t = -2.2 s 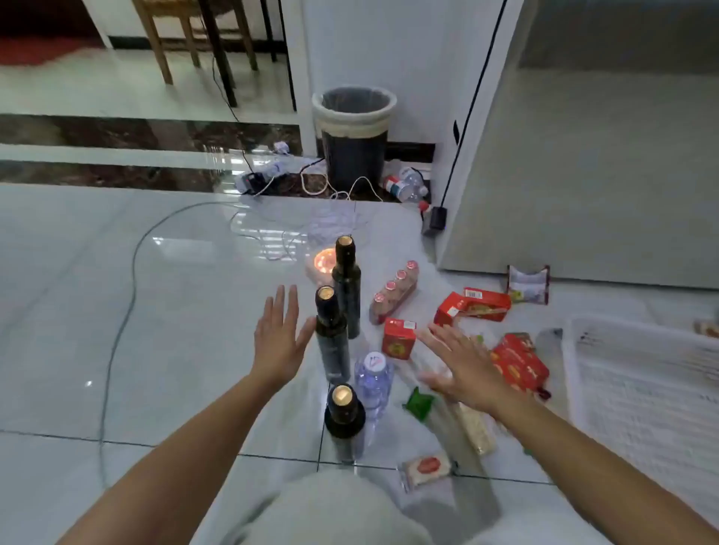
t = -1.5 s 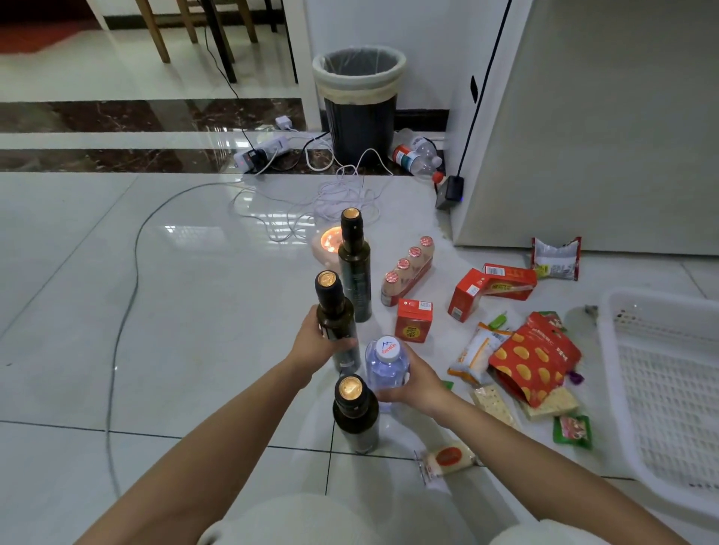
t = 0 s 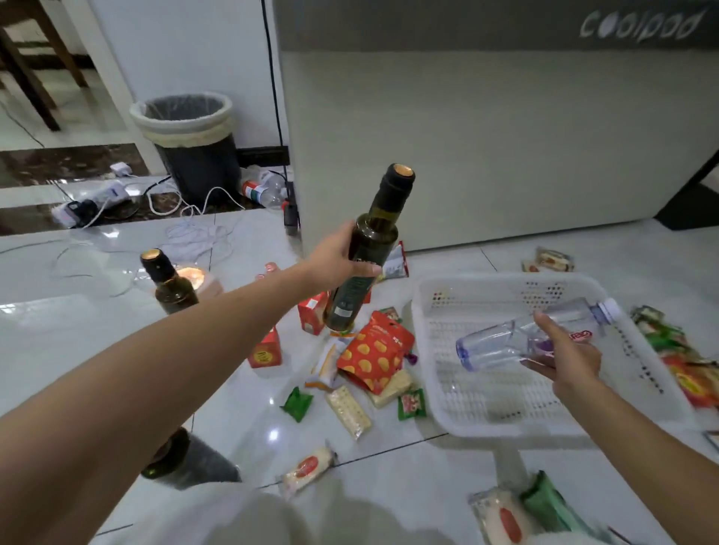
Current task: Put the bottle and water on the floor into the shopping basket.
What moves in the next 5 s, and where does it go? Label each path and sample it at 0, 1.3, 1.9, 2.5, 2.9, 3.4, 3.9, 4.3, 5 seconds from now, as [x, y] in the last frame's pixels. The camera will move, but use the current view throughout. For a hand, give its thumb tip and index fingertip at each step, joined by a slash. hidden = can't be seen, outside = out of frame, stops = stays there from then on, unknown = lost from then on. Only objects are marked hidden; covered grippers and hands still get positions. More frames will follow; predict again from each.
dark green glass bottle: [365, 256] [485, 376] [488, 395] stops
clear plastic water bottle: [534, 336] [521, 422] [515, 420] stops
dark green glass bottle: [174, 290] [174, 290] [174, 290] [174, 290] [174, 290] [185, 314] [227, 303] [327, 232] [529, 370]
dark green glass bottle: [189, 463] [189, 463] [189, 463] [189, 463] [189, 463] [203, 452] [145, 426] [194, 326] [497, 283]
left hand: [382, 268]/[376, 230] [514, 377]/[520, 336] [350, 255]/[339, 219] [110, 376]/[54, 327] [129, 456]/[155, 357] [183, 495]/[205, 435] [154, 445]/[149, 407] [215, 319]/[201, 303] [520, 299]/[503, 275]
right hand: [531, 315]/[539, 332] [546, 387]/[537, 401] [460, 275]/[485, 250] [189, 328]/[205, 273] [156, 311]/[167, 254] [150, 302]/[166, 278] [191, 274]/[213, 263] [337, 187]/[353, 195] [598, 343]/[601, 366]

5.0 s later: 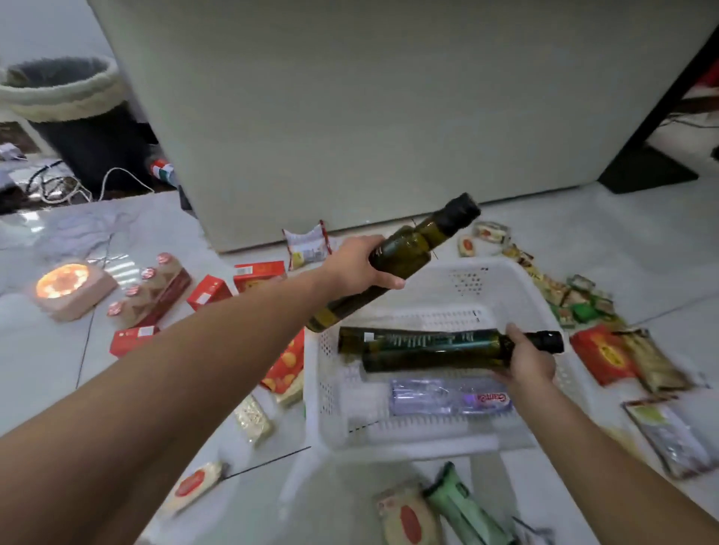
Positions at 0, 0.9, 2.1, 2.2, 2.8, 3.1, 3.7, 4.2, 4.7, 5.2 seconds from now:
dark green glass bottle: [455, 351] [423, 347] stops
dark green glass bottle: [388, 265] [412, 305] hidden hidden hidden hidden [407, 318] stops
red drink carton: [134, 340] [134, 340] [134, 340] [134, 340] [151, 346] [151, 349] [314, 256] [417, 356] [396, 312] [396, 312]
red drink carton: [209, 293] [209, 293] [209, 293] [209, 293] [210, 309] [218, 305] [424, 255] [543, 385] hidden hidden
left hand: [406, 283]/[395, 255] [421, 320]/[412, 291] [141, 365]/[104, 308] [142, 361]/[113, 303] [139, 357]/[127, 326] [139, 354]/[124, 329] [305, 260]/[291, 240] [414, 356]/[414, 324] [257, 258]/[240, 221] [103, 320]/[60, 280]
right hand: [504, 324]/[511, 347] [460, 284]/[462, 284] [192, 288]/[189, 254] [187, 288]/[180, 253] [217, 309]/[202, 289] [216, 302]/[222, 288] [413, 248]/[437, 248] [537, 374]/[575, 384] [364, 240]/[384, 217] [207, 269]/[214, 241]

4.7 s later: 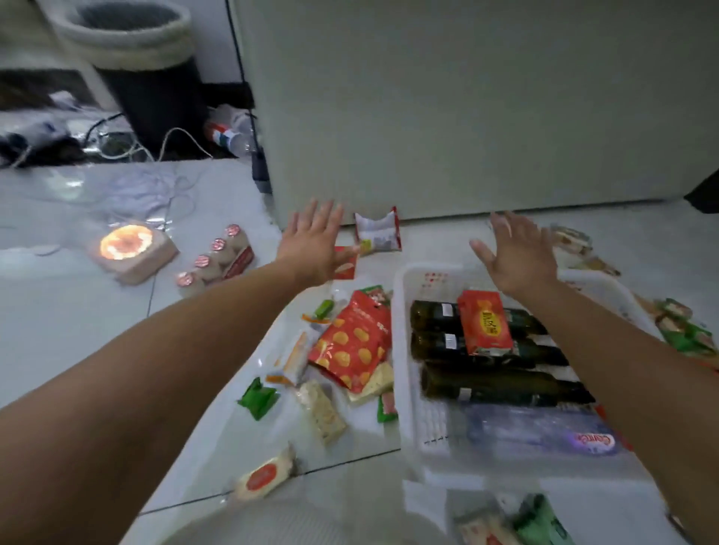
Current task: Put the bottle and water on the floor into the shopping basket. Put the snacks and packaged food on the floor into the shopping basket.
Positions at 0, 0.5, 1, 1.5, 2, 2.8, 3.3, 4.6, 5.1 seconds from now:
red drink carton: [344, 263] [344, 263] [319, 260] [328, 278] [491, 240] [555, 369] stops
pack of small yogurt drink bottles: [216, 262] [216, 262] [222, 261] [222, 277] [387, 270] [445, 338] stops
left hand: [356, 245]/[338, 201] [186, 291]/[146, 244] [227, 291]/[196, 264] [212, 295]/[207, 300] [367, 286]/[354, 284] [539, 183]/[535, 130] unknown
right hand: [476, 239]/[495, 215] [292, 250]/[298, 219] [315, 276]/[320, 237] [338, 284]/[330, 261] [487, 240]/[502, 223] [647, 248]/[664, 245] unknown

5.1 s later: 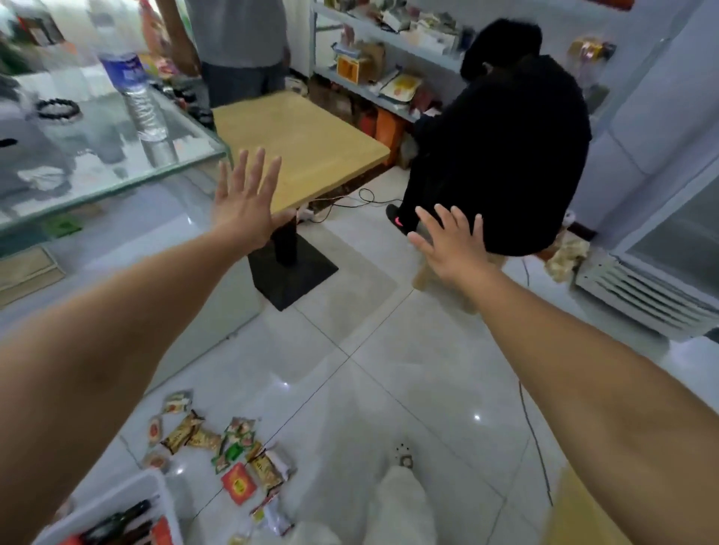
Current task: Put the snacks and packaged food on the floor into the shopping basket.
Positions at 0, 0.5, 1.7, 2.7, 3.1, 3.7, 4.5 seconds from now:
yellow snack bag with brown ends: [204, 439] [204, 439] [204, 439] [204, 439] [205, 443] [130, 499] [169, 538]
clear-wrapped pastry packet: [176, 402] [176, 402] [176, 402] [176, 402] [173, 403] [98, 450] [141, 531]
left hand: [294, 209]/[276, 158] [156, 208]/[81, 173] [11, 457]/outside [194, 423]/[155, 444] [202, 435]/[184, 455] [107, 507]/[97, 528] outside
right hand: [415, 233]/[423, 207] [286, 160]/[268, 141] [83, 338]/[44, 342] [170, 406]/[160, 397] [184, 410]/[173, 391] [106, 454]/[92, 450] [104, 525]/[86, 520]

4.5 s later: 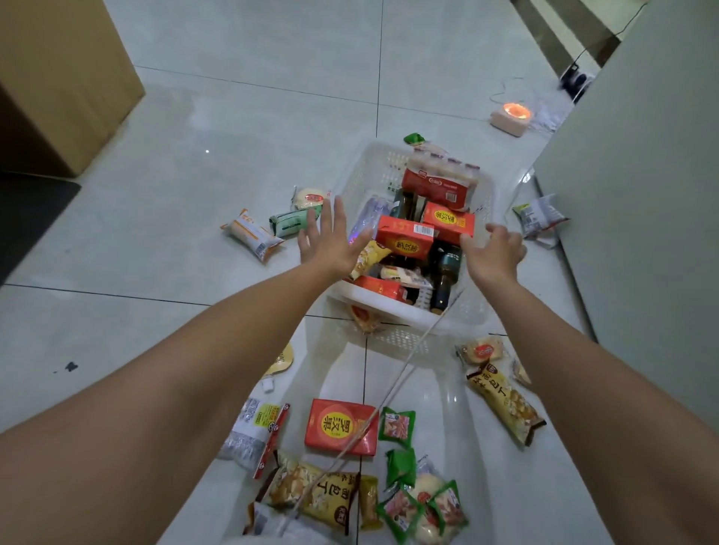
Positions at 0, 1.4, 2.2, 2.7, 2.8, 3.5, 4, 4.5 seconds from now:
red drink carton: [342, 427] [338, 284] [404, 250] stops
yellow snack bag with brown ends: [506, 402] [579, 285] [453, 285] stops
yellow spouted pouch: [281, 360] [281, 360] [281, 360] [284, 332] [299, 332] [320, 334] [318, 326] [319, 335]
oblong rice cracker packet with red label: [522, 373] [522, 373] [522, 373] [505, 352] [497, 352] [482, 379] [481, 379] [492, 394]
oblong rice cracker packet with red label: [481, 352] [481, 352] [481, 352] [463, 351] [457, 353] [447, 404] stops
left hand: [370, 229]/[337, 198] [324, 309]/[323, 263] [328, 316]/[296, 266] [330, 353]/[302, 309] [345, 359]/[320, 311] [369, 363]/[365, 320] [375, 346]/[379, 310] [357, 356]/[353, 310]
right hand: [465, 234]/[488, 228] [565, 272]/[578, 289] [522, 366]/[540, 361] [462, 369]/[472, 344] [454, 371]/[465, 344] [460, 402]/[459, 377] [459, 390]/[459, 382] [472, 405]/[508, 384]

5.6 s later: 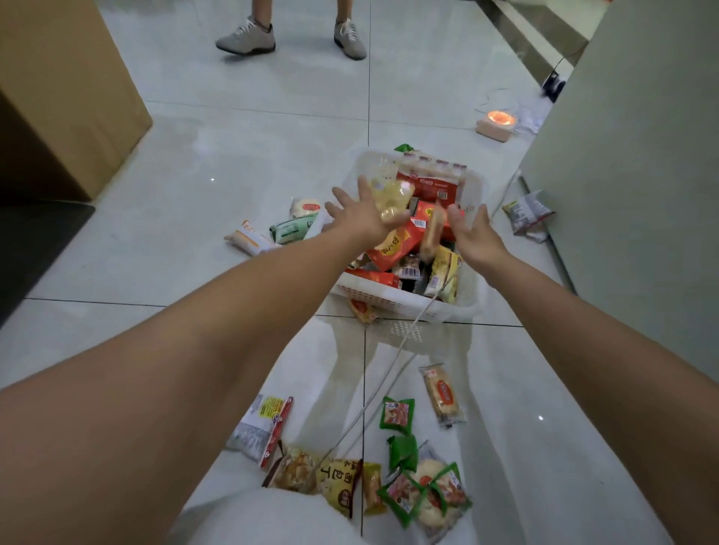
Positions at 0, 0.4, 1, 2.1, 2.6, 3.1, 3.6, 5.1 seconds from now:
yellow spouted pouch: [389, 196] [347, 214] stops
oblong rice cracker packet with red label: [434, 233] [458, 265] stops
oblong rice cracker packet with red label: [443, 393] [443, 393] [443, 393] [443, 393] [443, 393] [443, 393] [443, 393] [442, 363]
silver snack bag with red edges: [261, 428] [261, 428] [305, 400] [297, 379] [295, 380] [295, 379] [294, 381] [411, 248]
bunch of small green snack packets: [409, 458] [409, 458] [409, 458] [393, 409] [443, 426] [445, 425] [442, 428] [460, 233]
round rice cracker in clear wrapper: [434, 492] [434, 492] [434, 442] [450, 423] [464, 435] [484, 453] stops
left hand: [409, 214]/[360, 175] [304, 373]/[293, 327] [320, 358]/[295, 333] [333, 381]/[318, 341] [331, 381]/[314, 340] [331, 382]/[314, 340] [334, 396]/[316, 342] [339, 259]/[303, 241]
right hand: [451, 204]/[483, 202] [447, 428]/[465, 378] [439, 436]/[456, 405] [377, 456]/[382, 398] [424, 457]/[445, 397] [420, 448]/[438, 414] [420, 444]/[435, 420] [453, 367]/[464, 355]

